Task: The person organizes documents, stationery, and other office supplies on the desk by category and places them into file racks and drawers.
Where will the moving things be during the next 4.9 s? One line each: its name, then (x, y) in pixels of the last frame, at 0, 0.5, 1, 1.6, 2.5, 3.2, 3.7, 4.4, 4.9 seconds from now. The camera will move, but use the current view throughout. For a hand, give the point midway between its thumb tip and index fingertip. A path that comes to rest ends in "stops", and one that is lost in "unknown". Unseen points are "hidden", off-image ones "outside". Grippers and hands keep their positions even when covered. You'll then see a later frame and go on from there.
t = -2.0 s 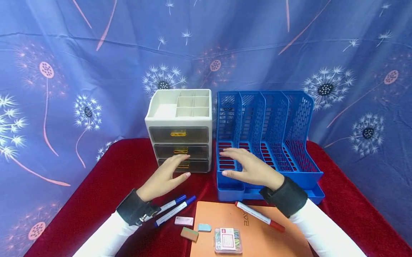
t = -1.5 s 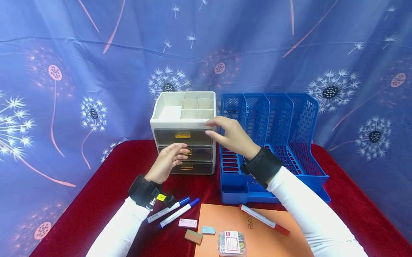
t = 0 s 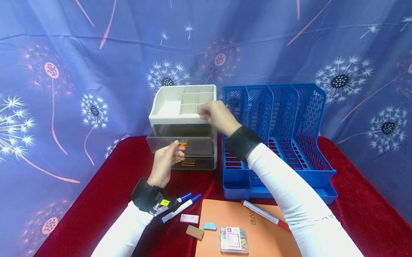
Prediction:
translucent gray drawer with gold handle: (182, 141) (182, 146) (180, 149) stops
clear box of colored paper clips: (234, 239) (234, 239) (234, 239) (234, 239) (234, 239) (236, 239) (235, 239) (234, 234) (232, 225)
left hand: (185, 147) (186, 155) (183, 162) (187, 167) (243, 237) (246, 246) (246, 246) (244, 240) (242, 230)

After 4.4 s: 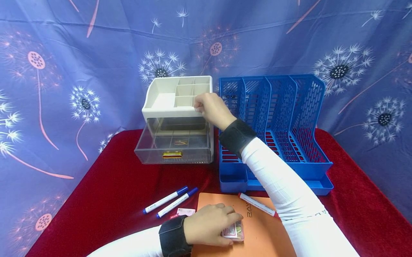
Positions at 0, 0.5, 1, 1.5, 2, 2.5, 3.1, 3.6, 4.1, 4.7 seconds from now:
clear box of colored paper clips: (232, 229) (229, 221) (224, 210) (218, 199) (208, 184) (200, 164) (189, 148) (178, 136) (171, 127) (171, 130)
left hand: (242, 235) (240, 226) (235, 215) (228, 201) (218, 185) (208, 166) (197, 149) (185, 134) (178, 126) (177, 128)

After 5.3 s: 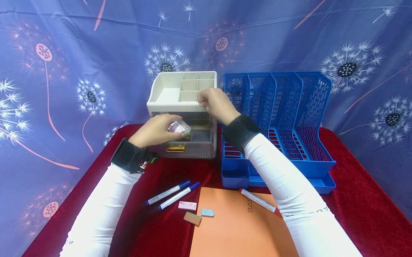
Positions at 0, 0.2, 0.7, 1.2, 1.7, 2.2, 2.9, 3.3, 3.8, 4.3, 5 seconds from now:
left hand: (184, 127) (184, 128) (184, 131) (183, 133) (183, 132) (184, 129) (184, 123) (188, 132) (189, 143) (188, 153) (189, 157)

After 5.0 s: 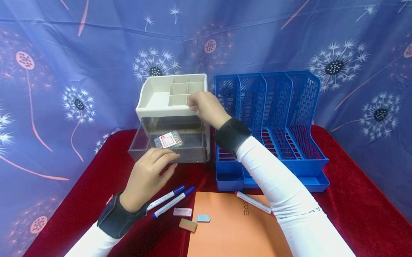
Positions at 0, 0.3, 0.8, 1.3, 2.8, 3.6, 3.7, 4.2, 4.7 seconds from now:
translucent gray drawer with gold handle: (169, 145) (170, 143) (170, 143) (170, 142) (173, 133) (172, 128) (172, 128) (173, 125) (173, 124)
left hand: (180, 162) (176, 157) (174, 155) (175, 152) (177, 138) (176, 131) (176, 130) (178, 126) (178, 125)

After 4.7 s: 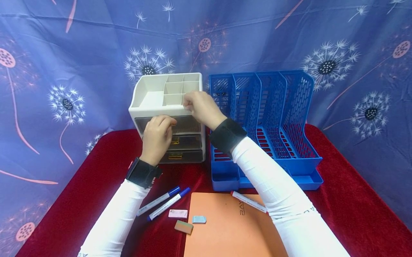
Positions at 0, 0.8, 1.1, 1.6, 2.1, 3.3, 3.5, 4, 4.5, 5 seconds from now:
translucent gray drawer with gold handle: (173, 141) (173, 141) (173, 141) (173, 141) (172, 142) (172, 141) (172, 141) (171, 144) (171, 146) (171, 150)
left hand: (174, 124) (173, 131) (174, 138) (176, 142) (177, 143) (176, 143) (176, 144) (175, 147) (174, 152) (175, 156)

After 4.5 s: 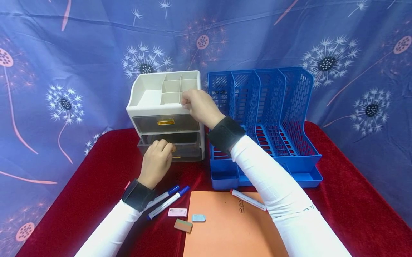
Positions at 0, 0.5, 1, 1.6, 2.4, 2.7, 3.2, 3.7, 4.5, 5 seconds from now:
translucent gray drawer with gold handle: (169, 146) (169, 149) (169, 152) (168, 156) (166, 160) stops
left hand: (173, 151) (174, 155) (174, 161) (173, 168) (170, 174) (169, 175) (171, 174) (180, 185) (175, 201) (174, 203)

